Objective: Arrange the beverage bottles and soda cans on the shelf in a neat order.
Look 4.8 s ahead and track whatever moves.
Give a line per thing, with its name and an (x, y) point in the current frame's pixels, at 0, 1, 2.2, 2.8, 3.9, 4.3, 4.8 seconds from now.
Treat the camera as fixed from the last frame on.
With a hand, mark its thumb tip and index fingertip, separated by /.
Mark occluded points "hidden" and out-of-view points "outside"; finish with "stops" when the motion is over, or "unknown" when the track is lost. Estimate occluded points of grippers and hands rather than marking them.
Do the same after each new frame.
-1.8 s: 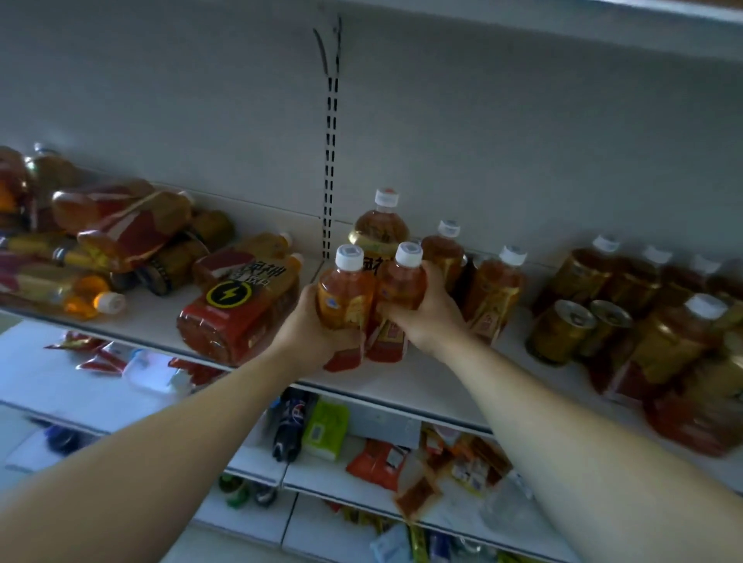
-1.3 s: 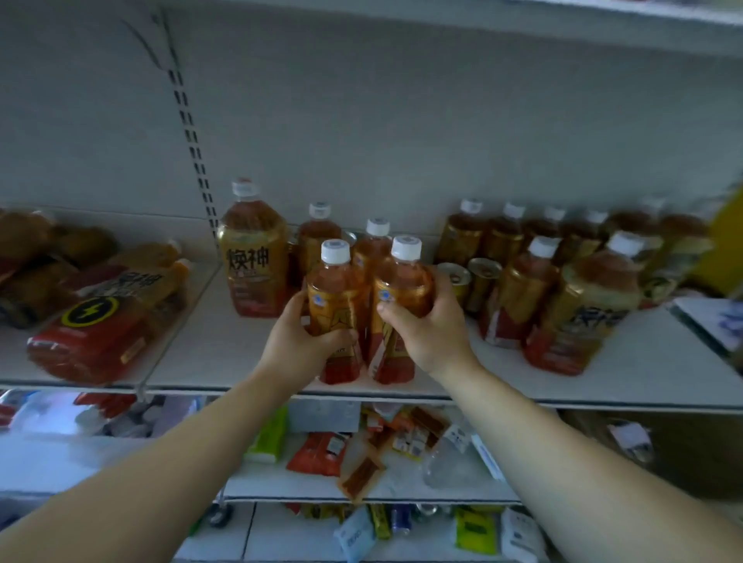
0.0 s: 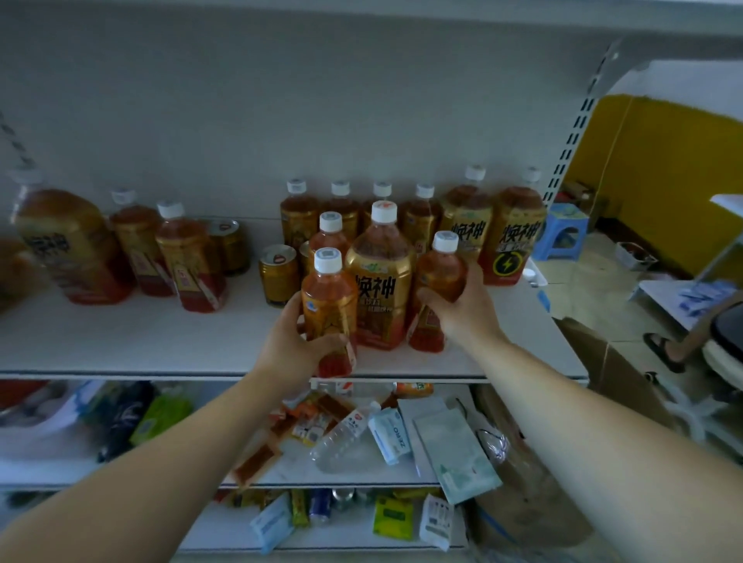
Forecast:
small amber drink bottle: (330, 311) (327, 309) (365, 301) (358, 301) (482, 318) (467, 312) (467, 312)
small amber drink bottle: (437, 291) (433, 285) (470, 280) (473, 260) stops
small amber drink bottle: (329, 239) (329, 239) (329, 239) (331, 270) (416, 320) (411, 309) (411, 309)
left hand: (344, 333)/(322, 290) (338, 344)/(315, 282) (380, 327)/(359, 283) (341, 262)/(327, 229) (422, 330)/(411, 264) (320, 291)/(313, 259) (277, 275)/(269, 247)
right hand: (418, 286)/(449, 253) (405, 275)/(460, 228) (422, 276)/(457, 234) (342, 283)/(371, 242) (466, 276)/(488, 268) (405, 230)/(443, 191) (293, 258)/(326, 238)

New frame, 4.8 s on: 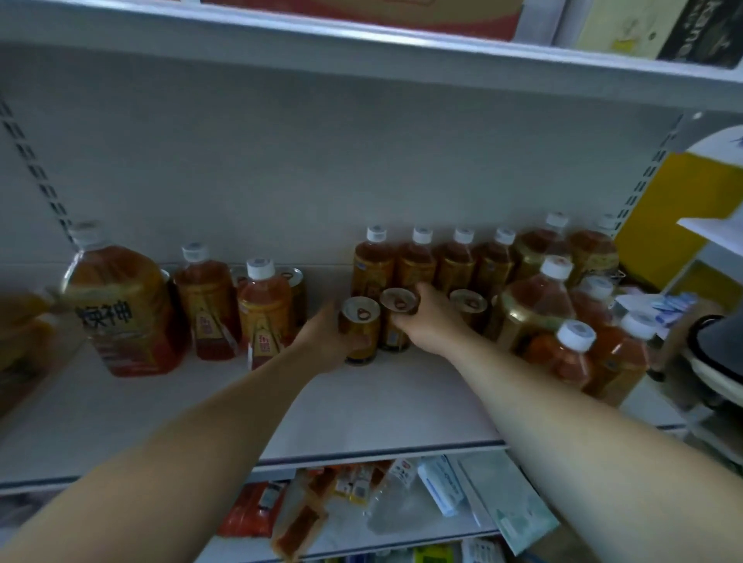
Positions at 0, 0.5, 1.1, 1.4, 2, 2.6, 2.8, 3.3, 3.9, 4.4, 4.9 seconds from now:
small amber drink bottle: (209, 304) (209, 304) (209, 304) (209, 304) (216, 295) (192, 259) (205, 239) (428, 360) (426, 343) (422, 312) (421, 309)
large gold-label drink bottle: (121, 304) (121, 304) (121, 304) (121, 304) (127, 294) (41, 257) outside (278, 353) (345, 369) (360, 356) (486, 418)
gold soda can: (360, 329) (354, 353) (159, 415) (99, 394) stops
gold soda can: (397, 318) (397, 332) (259, 401) (177, 386) (171, 383) stops
left hand: (371, 335)/(349, 300) (364, 360)/(342, 323) (170, 425)/(141, 381) (110, 406)/(87, 364) (131, 316)/(112, 253) (53, 272)/(21, 204) outside (288, 380)/(262, 257) (353, 430)/(319, 330) (360, 407)/(337, 329) (407, 457)/(404, 375)
right hand: (385, 314)/(408, 288) (383, 327)/(402, 300) (236, 405)/(257, 360) (148, 390)/(177, 352) (166, 271)/(220, 229) (125, 232)/(176, 167) (105, 197)/(186, 130) (395, 342)/(432, 313) (414, 322)/(423, 311) (408, 299)/(431, 272) (468, 425)/(511, 350)

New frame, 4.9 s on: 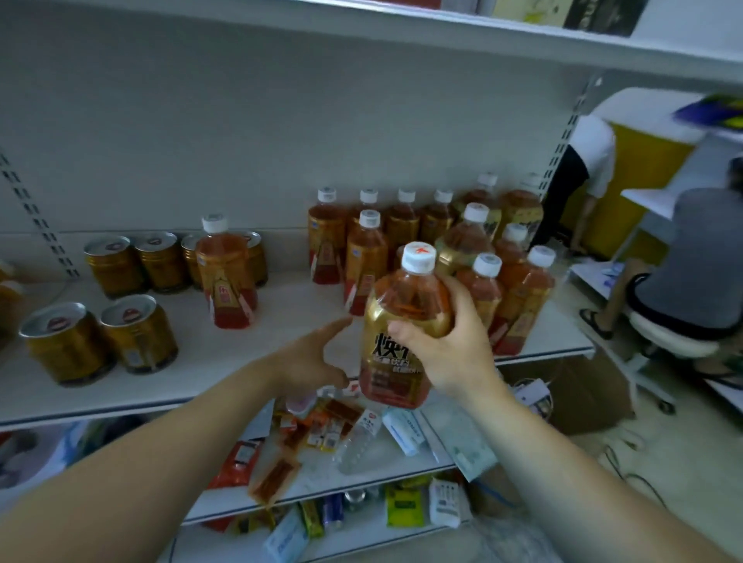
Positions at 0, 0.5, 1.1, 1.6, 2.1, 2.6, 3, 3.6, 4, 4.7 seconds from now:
small amber drink bottle: (521, 303) (521, 303) (521, 303) (521, 303) (521, 302) (426, 319) (372, 287) (369, 278) (371, 271) (371, 271)
small amber drink bottle: (478, 293) (478, 293) (478, 293) (478, 293) (470, 308) (329, 317) (318, 288) (323, 255) (320, 241) (320, 241)
large gold-label drink bottle: (405, 329) (604, 314) (558, 278) (524, 247) (533, 245) stops
large gold-label drink bottle: (463, 244) (463, 244) (463, 244) (463, 244) (463, 244) (463, 244) (463, 244) (463, 244) (453, 275) (400, 312)
left hand: (351, 379)/(350, 315) (405, 342)/(390, 319) (407, 353)/(387, 324) (407, 351)/(388, 323) (485, 332)/(456, 290) (358, 335)/(313, 298) (326, 315)/(299, 268) (331, 281)/(318, 237) (378, 278)/(352, 232) (401, 344)/(359, 282)
right hand: (384, 327)/(423, 273) (599, 299)/(619, 266) (546, 289)/(576, 241) (520, 257)/(539, 223) (509, 306)/(515, 267) (409, 326)/(423, 277) (350, 289)/(384, 249) (350, 283)/(387, 240) (437, 230)/(473, 179) (389, 256)/(399, 233)

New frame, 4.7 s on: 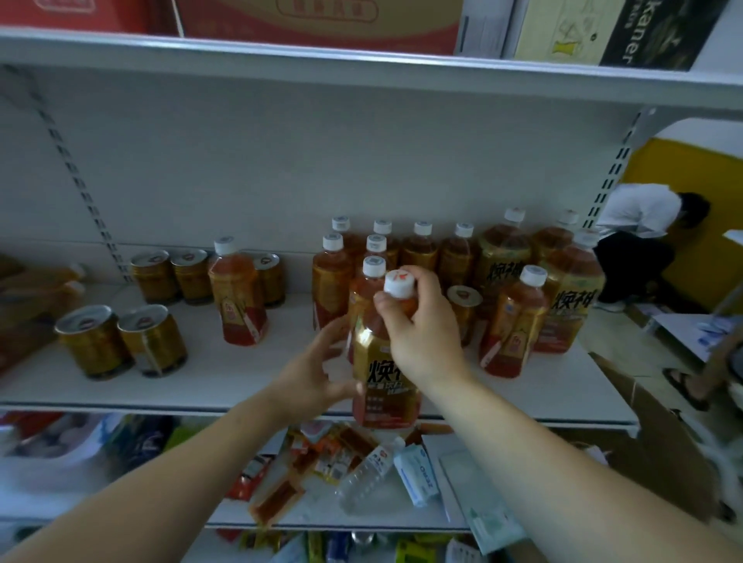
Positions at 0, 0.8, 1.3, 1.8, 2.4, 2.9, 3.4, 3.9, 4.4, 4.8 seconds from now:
large gold-label drink bottle: (389, 352) (310, 320) stops
gold soda can: (94, 341) (94, 341) (94, 341) (94, 341) (94, 341) (94, 341) (94, 341) (94, 341) (122, 282) (135, 282)
gold soda can: (152, 339) (152, 339) (152, 339) (152, 339) (152, 339) (152, 339) (152, 339) (152, 339) (175, 282) (180, 287)
gold soda can: (422, 305) (422, 305) (422, 305) (422, 305) (426, 300) (393, 381) (38, 389) (77, 359) (109, 320) (114, 319)
gold soda can: (462, 312) (449, 326) (444, 331) (491, 375) (507, 371) (459, 374) (116, 377) (148, 356) (161, 320) (162, 322)
left hand: (379, 388)/(354, 315) (319, 309)/(268, 253) (332, 318)/(286, 254) (430, 357)/(418, 307) (442, 312)/(421, 282) (409, 388)/(373, 328) (49, 395)/(28, 325) (82, 374)/(62, 312) (116, 333)/(122, 273) (113, 325)/(128, 259)
right hand: (375, 292)/(391, 269) (440, 315)/(461, 283) (444, 325)/(451, 302) (481, 370)/(506, 333) (484, 377)/(518, 335) (431, 377)/(466, 328) (76, 378)/(132, 316) (116, 370)/(162, 323) (130, 332)/(177, 291) (134, 311)/(185, 274)

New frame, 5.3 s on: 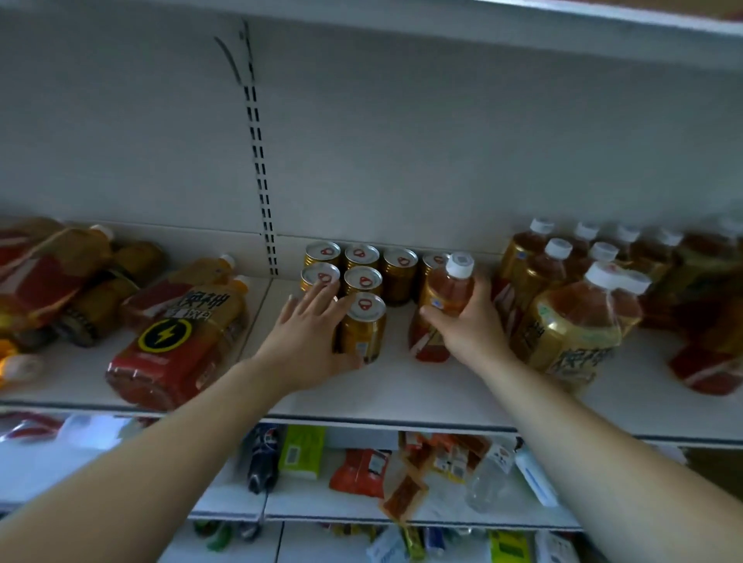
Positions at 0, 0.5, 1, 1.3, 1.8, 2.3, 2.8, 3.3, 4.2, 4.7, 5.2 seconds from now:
small amber drink bottle: (625, 304) (625, 304) (625, 304) (625, 304) (625, 304) (625, 304) (625, 304) (625, 304) (613, 367) (618, 360) (618, 360)
small amber drink bottle: (714, 354) (714, 354) (714, 354) (714, 354) (714, 354) (714, 354) (714, 354) (705, 341) (649, 326) stops
small amber drink bottle: (443, 308) (510, 387) (673, 383) (635, 330) (663, 331) (610, 324) stops
large gold-label drink bottle: (571, 329) (571, 329) (571, 329) (571, 329) (582, 358) outside outside outside outside outside (723, 307)
left hand: (368, 353)/(355, 279) (428, 417)/(409, 372) (507, 399)/(483, 358) (503, 408)/(480, 353) (586, 399)/(545, 334) (709, 449)/(672, 377) (693, 423)/(661, 384) outside/(726, 315) (629, 383)/(584, 329) outside/(736, 304) (736, 337)/(676, 288)
right hand: (414, 307)/(454, 276) (489, 398)/(532, 341) (665, 377)/(707, 348) (638, 330)/(668, 293) (680, 333)/(712, 293) outside outside outside outside outside outside

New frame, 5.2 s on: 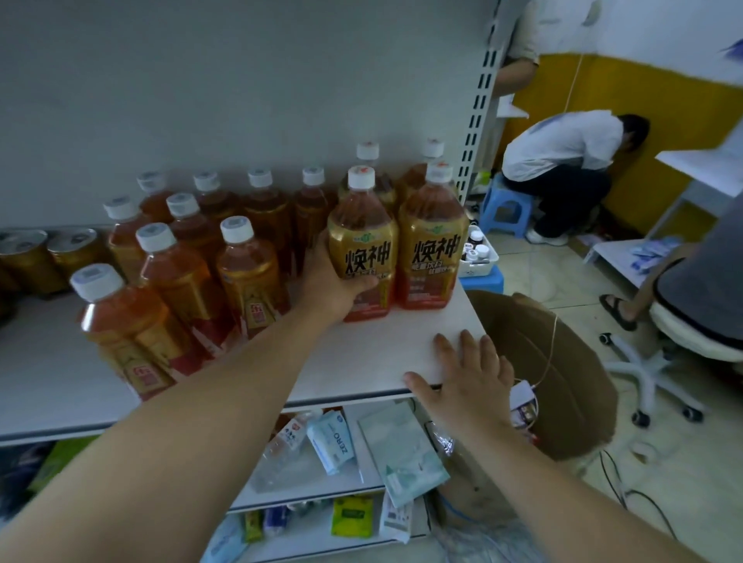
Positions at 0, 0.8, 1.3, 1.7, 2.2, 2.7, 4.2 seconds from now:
small amber drink bottle: (137, 334) (137, 334) (108, 337) (115, 312) (130, 353) (258, 310) (299, 279)
small amber drink bottle: (252, 279) (252, 279) (246, 286) (240, 285) (256, 285) (262, 225) (262, 225)
left hand: (382, 278)/(336, 231) (234, 352)/(231, 331) (116, 350)/(90, 293) (123, 324)/(101, 269) (138, 372)/(115, 308) (269, 326)/(240, 261) (306, 317)/(264, 243)
right hand: (412, 372)/(439, 333) (304, 295)/(346, 251) (218, 279)/(267, 231) (223, 283)/(264, 226) (242, 277)/(287, 225) (290, 318)/(312, 263) (334, 331)/(379, 296)

